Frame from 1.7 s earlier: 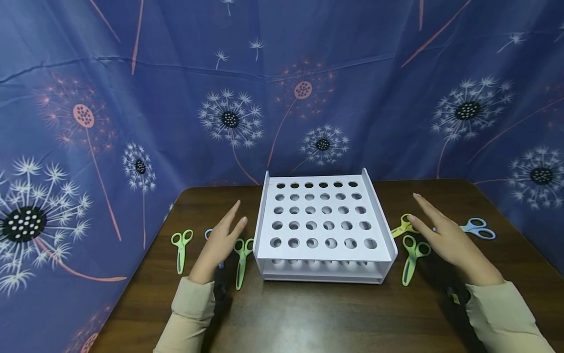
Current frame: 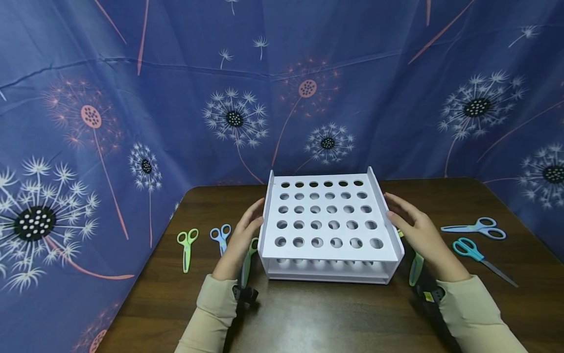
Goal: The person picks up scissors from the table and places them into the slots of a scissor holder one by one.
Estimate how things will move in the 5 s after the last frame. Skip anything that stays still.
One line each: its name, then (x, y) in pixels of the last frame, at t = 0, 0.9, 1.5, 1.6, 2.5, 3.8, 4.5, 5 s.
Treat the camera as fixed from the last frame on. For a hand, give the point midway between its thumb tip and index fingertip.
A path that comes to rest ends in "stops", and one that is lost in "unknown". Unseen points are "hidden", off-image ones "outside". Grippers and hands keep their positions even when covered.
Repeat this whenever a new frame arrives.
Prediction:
right hand: (394, 204) (393, 204) (393, 203) (394, 203) (408, 201) (435, 209) (443, 215) (444, 220)

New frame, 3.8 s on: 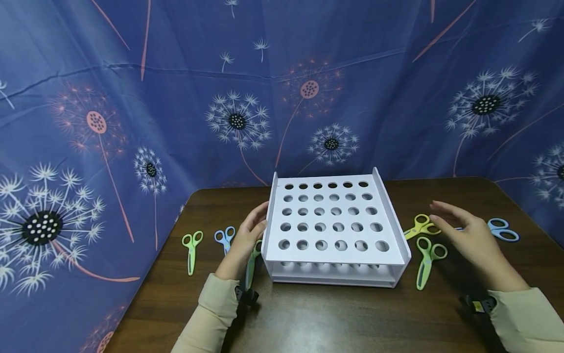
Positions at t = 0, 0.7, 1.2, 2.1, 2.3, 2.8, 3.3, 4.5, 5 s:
right hand: (442, 211) (451, 216) (451, 221) (450, 235) (451, 238) (450, 241) (448, 244) (448, 248) (448, 249)

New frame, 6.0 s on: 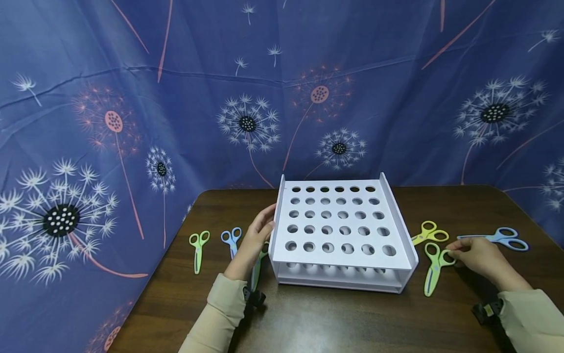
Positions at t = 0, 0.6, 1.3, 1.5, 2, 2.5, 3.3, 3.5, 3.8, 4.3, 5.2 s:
light green scissors: (435, 267) (439, 262) (444, 255) (444, 252) (444, 241) (436, 232) (436, 219) (434, 216) (432, 210) (434, 201) (432, 179)

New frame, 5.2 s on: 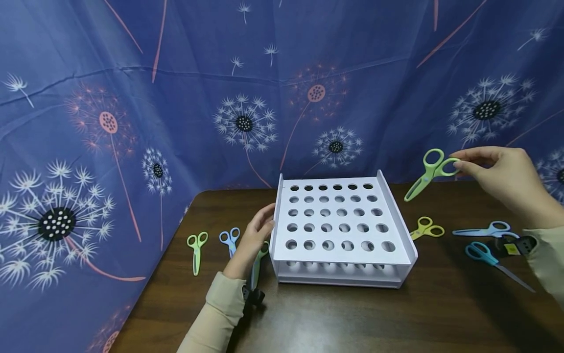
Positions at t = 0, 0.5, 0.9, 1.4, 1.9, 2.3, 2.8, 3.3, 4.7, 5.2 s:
light green scissors: (428, 176) (417, 165) (404, 160) (393, 161) (380, 161) (372, 162) (364, 166) (361, 171) (355, 182) (354, 184)
right hand: (462, 159) (450, 146) (436, 139) (422, 141) (406, 141) (396, 144) (386, 150) (380, 154) (374, 169) (371, 172)

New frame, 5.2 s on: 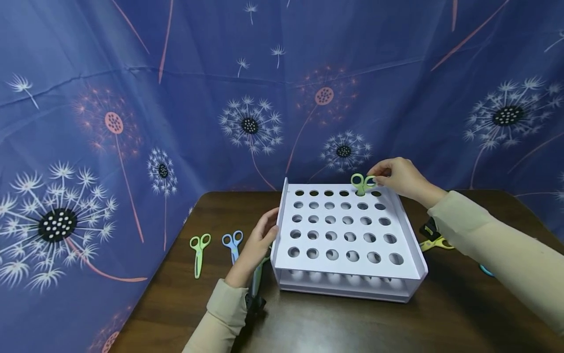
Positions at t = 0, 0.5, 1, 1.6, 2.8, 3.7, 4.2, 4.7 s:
right hand: (380, 178) (378, 180) (376, 181) (380, 181) (408, 178) (440, 184) (472, 193) (488, 202)

